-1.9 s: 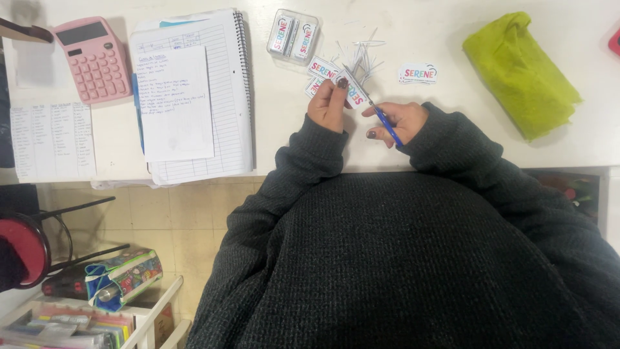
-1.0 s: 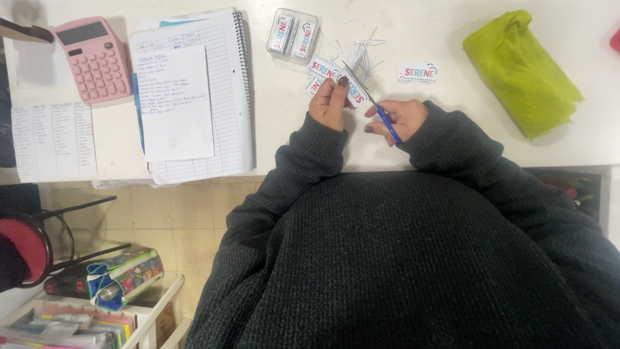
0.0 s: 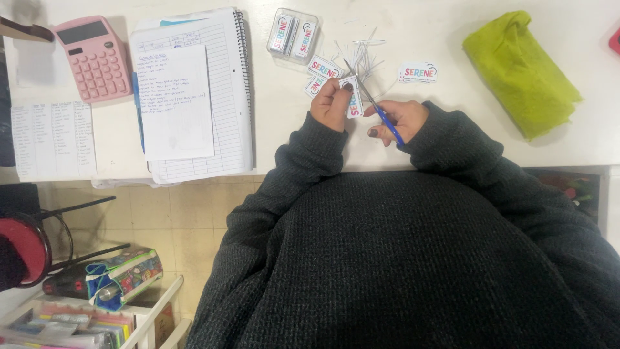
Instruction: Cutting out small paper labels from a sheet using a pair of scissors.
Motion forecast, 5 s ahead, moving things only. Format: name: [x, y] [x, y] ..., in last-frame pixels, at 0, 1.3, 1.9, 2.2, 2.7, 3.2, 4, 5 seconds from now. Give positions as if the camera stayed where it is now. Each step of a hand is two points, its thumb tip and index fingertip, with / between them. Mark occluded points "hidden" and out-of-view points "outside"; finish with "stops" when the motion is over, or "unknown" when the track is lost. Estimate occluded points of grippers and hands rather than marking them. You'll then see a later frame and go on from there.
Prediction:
SERENE paper label: [352, 97] [358, 97] [352, 95] [348, 93] [340, 89] [337, 87] [336, 89] [343, 92]
left hand: [346, 86]/[351, 91] [351, 90]/[358, 90] [348, 86]/[354, 83] [347, 84]/[351, 80] [345, 83]/[346, 79] [345, 82]/[343, 79] [346, 83]/[343, 78] [349, 84]/[350, 83]

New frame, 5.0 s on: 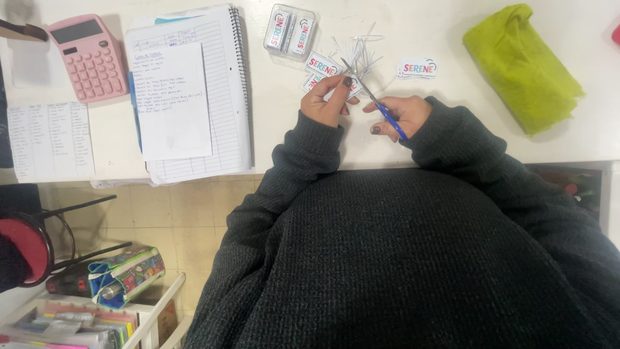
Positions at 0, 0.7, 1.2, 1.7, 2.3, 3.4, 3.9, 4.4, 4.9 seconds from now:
left hand: [348, 81]/[349, 79] [351, 83]/[344, 73] [350, 82]/[350, 89] [351, 84]/[352, 82] [346, 81]/[348, 86] [344, 80]/[345, 91] [345, 82]/[345, 92] [345, 82]/[345, 88] [353, 83]/[351, 91]

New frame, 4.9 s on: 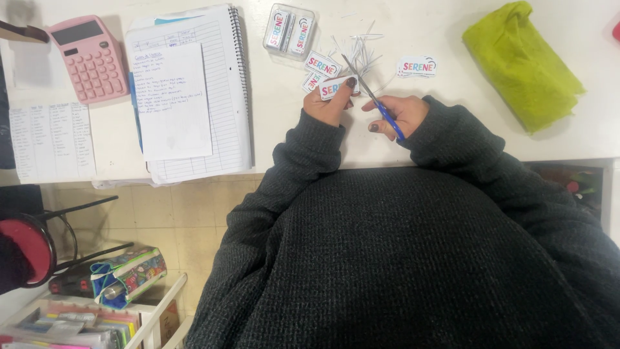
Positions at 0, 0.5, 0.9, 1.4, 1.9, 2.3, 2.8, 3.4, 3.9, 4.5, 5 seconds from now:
blue-handled scissors: [375, 100] [375, 99] [375, 100] [375, 99] [374, 99] [374, 100] [375, 103] [385, 92] [440, 47] [399, 76] [364, 102]
SERENE paper label: [339, 87] [340, 88] [341, 88] [342, 87] [336, 84] [335, 84] [334, 85] [340, 84] [415, 62] [395, 65] [395, 65]
left hand: [352, 81]/[351, 89] [352, 81]/[350, 84] [353, 82]/[353, 82] [354, 82]/[355, 82] [348, 80]/[348, 83] [347, 80]/[347, 86] [347, 82]/[346, 87] [347, 78]/[352, 74] [390, 90]/[386, 70] [371, 92]/[351, 57] [307, 90]/[310, 77]
right hand: [370, 126]/[368, 110] [369, 126]/[368, 111] [369, 123]/[368, 111] [369, 120]/[369, 109] [368, 123]/[369, 111] [369, 123]/[370, 112] [369, 127]/[369, 113] [375, 116]/[374, 97] [421, 73]/[431, 50] [387, 112]/[403, 69] [383, 120]/[377, 92]

